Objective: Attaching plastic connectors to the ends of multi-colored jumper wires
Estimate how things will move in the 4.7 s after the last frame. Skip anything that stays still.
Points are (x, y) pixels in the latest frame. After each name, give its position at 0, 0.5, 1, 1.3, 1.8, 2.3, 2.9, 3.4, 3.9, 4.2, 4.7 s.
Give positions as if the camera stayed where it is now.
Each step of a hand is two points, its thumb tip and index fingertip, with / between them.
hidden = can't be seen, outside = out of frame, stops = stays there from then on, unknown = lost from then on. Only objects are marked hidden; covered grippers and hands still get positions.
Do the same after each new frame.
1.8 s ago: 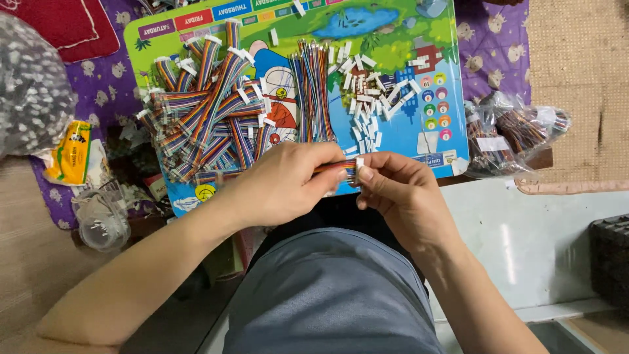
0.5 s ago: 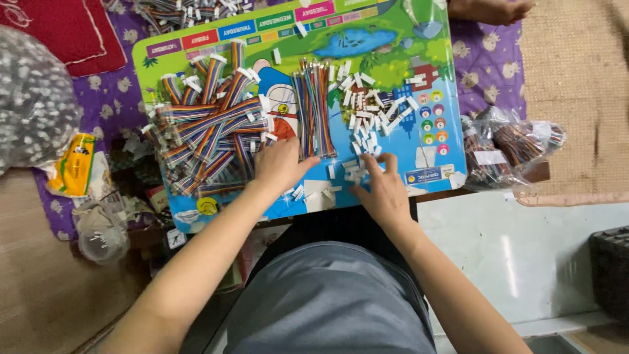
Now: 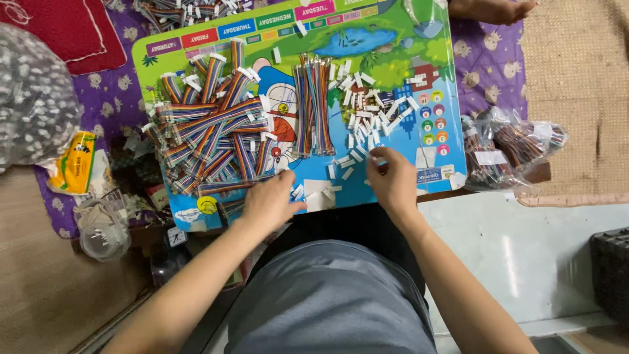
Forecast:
rainbow ribbon cable: hidden hidden hidden hidden (304, 108) (314, 104) (320, 115) (306, 143) (308, 169) (328, 212) (321, 220)
left hand: (304, 209)/(292, 187) (349, 172)/(340, 151) (293, 178)/(294, 161) (312, 158)/(295, 151) (299, 142)/(295, 143) (313, 155)/(317, 134) (328, 174)/(333, 178) (320, 144)/(329, 150) (286, 101)/(306, 105) (362, 184)/(357, 194) (354, 190)/(346, 209)
right hand: (369, 162)/(371, 155) (392, 150)/(394, 147) (340, 198)/(348, 186) (342, 192)/(348, 178) (377, 151)/(359, 154) (322, 138)/(311, 162) (327, 185)/(345, 207) (319, 206)/(337, 235) (330, 232)/(346, 261) (357, 172)/(357, 189) (339, 175)/(339, 174)

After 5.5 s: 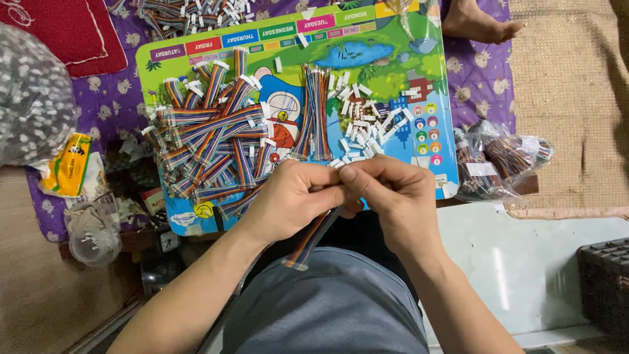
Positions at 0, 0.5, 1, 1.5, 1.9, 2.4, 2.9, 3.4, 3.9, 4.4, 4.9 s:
rainbow ribbon cable: (321, 220) (310, 203) (307, 219) (305, 212) (303, 210) (301, 217) (297, 216) (295, 214) (294, 211) (293, 205) (293, 205)
white plastic connector: hidden (369, 177) (365, 176) (350, 185) (360, 198) (351, 199) (361, 199) (357, 199) (356, 200) (355, 194) (353, 193)
left hand: (361, 186)/(356, 205) (342, 179)/(347, 186) (349, 204)/(348, 218) (347, 198)/(347, 208) (354, 207)/(356, 214) (350, 223)/(355, 224) (342, 213)/(348, 219) (340, 213)/(346, 219) (338, 208)/(343, 218) (339, 205)/(341, 216) (337, 199)/(339, 211)
right hand: (341, 174)/(339, 171) (373, 186)/(356, 147) (369, 182)/(344, 163) (352, 187)/(348, 172) (356, 207)/(341, 208) (356, 208)/(348, 197) (368, 210)/(360, 195) (363, 209)/(355, 195) (361, 211)/(356, 199) (359, 201)/(355, 196) (354, 200)/(354, 195)

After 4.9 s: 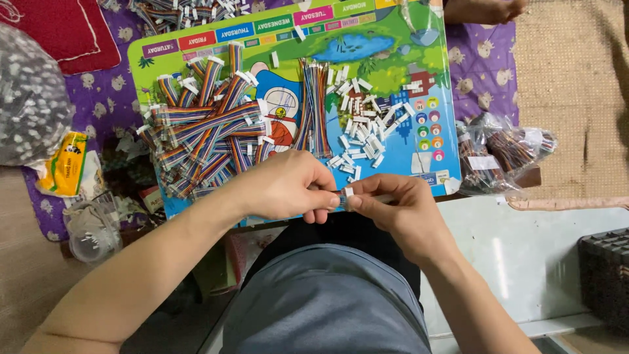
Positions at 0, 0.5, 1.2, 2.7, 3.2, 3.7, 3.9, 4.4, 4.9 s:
rainbow ribbon cable: (287, 208) (290, 204) (280, 200) (280, 200) (281, 197) (277, 196) (277, 195) (276, 197) (283, 188)
white plastic connector: (349, 195) (352, 188) (347, 194) (349, 191) (351, 189) (347, 194) (348, 191) (349, 195) (357, 184)
left hand: (331, 202)/(334, 214) (333, 196)/(341, 211) (328, 195)/(334, 210) (330, 190)/(325, 200) (334, 186)/(327, 196) (328, 194)/(319, 198) (330, 192)/(323, 196) (329, 192)/(320, 196) (336, 184)/(337, 174)
right hand: (349, 202)/(349, 197) (351, 192)/(352, 185) (344, 199)/(345, 195) (347, 195)/(345, 188) (348, 193)/(346, 186) (345, 199)/(344, 193) (344, 196)/(345, 187) (346, 199)/(345, 192) (353, 185)/(351, 182)

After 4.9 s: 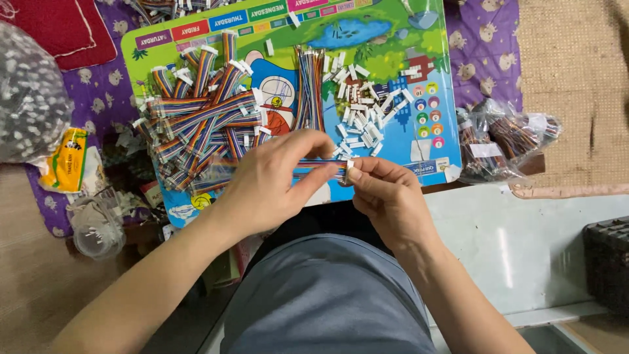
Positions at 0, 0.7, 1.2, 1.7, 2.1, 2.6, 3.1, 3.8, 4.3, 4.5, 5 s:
rainbow ribbon cable: (275, 174) (269, 175) (212, 127) stops
rainbow ribbon cable: hidden hidden hidden (317, 95) (335, 111) (330, 108) (312, 136) (328, 210) (327, 219) (322, 224) (320, 232)
white plastic connector: (350, 168) (341, 170) (270, 110) stops
left hand: (329, 168)/(330, 159) (332, 179)/(323, 183) (297, 132)/(291, 133) (326, 144)/(311, 151) (336, 158)/(333, 154) (331, 146)/(342, 151) (323, 128)/(329, 135) (363, 179)/(363, 185) (363, 193)/(363, 198) (359, 200)/(360, 203) (349, 197)/(340, 216)
right hand: (348, 170)/(346, 167) (342, 174)/(339, 169) (364, 153)/(352, 155) (342, 147)/(335, 153) (339, 148)/(334, 156) (334, 172)/(342, 183) (330, 210)/(343, 218) (365, 154)/(341, 157) (343, 170)/(337, 164) (345, 180)/(339, 176) (345, 180)/(337, 174)

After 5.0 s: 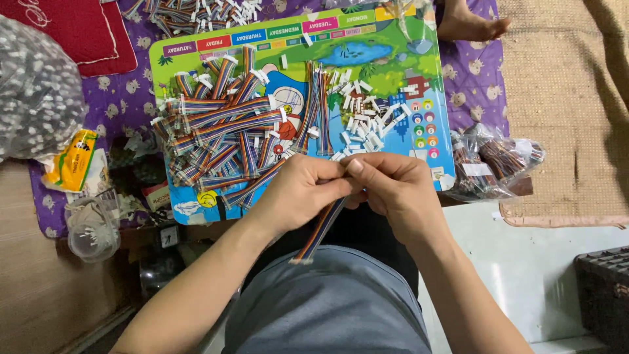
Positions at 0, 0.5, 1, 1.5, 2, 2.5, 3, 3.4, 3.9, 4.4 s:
rainbow ribbon cable: (327, 214) (326, 221) (320, 210) (308, 200) (310, 205) (299, 201) (295, 198) stops
white plastic connector: hidden hidden hidden (361, 177) (354, 185) stops
left hand: (354, 185)/(346, 202) (363, 190)/(357, 200) (356, 181)/(356, 193) (347, 183)/(347, 200) (353, 194)/(354, 203) (346, 192)/(345, 203) (343, 193)/(342, 204) stops
right hand: (353, 165)/(345, 162) (352, 159)/(346, 162) (352, 160)/(344, 164) (367, 180)/(363, 163) (353, 189)/(346, 183) (369, 194)/(358, 182) (367, 193)/(358, 182) (362, 193)/(356, 181) (361, 194)/(356, 185) (359, 189)/(354, 186)

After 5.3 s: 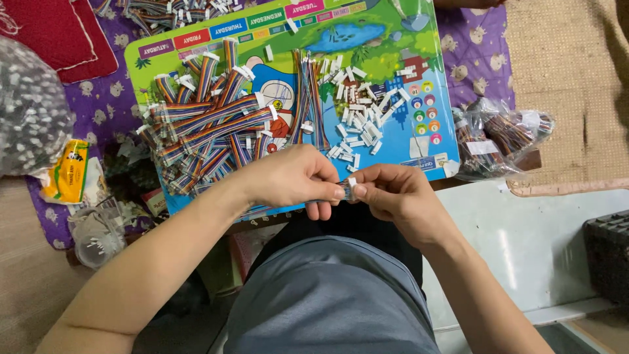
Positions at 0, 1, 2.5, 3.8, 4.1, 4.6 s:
rainbow ribbon cable: (288, 201) (290, 197) (284, 194) (277, 182) (276, 188) (217, 134)
white plastic connector: (352, 184) (355, 179) (351, 182) (346, 173) (341, 170) (273, 113)
left hand: (336, 195)/(337, 208) (335, 178)/(341, 186) (338, 171)/(343, 187) (332, 176)/(331, 179) (329, 176)/(322, 184) (326, 147)/(309, 145)
right hand: (354, 189)/(350, 186) (357, 184)/(352, 181) (351, 187)/(351, 183) (342, 174)/(342, 173) (337, 170)/(337, 171) (358, 160)/(351, 163)

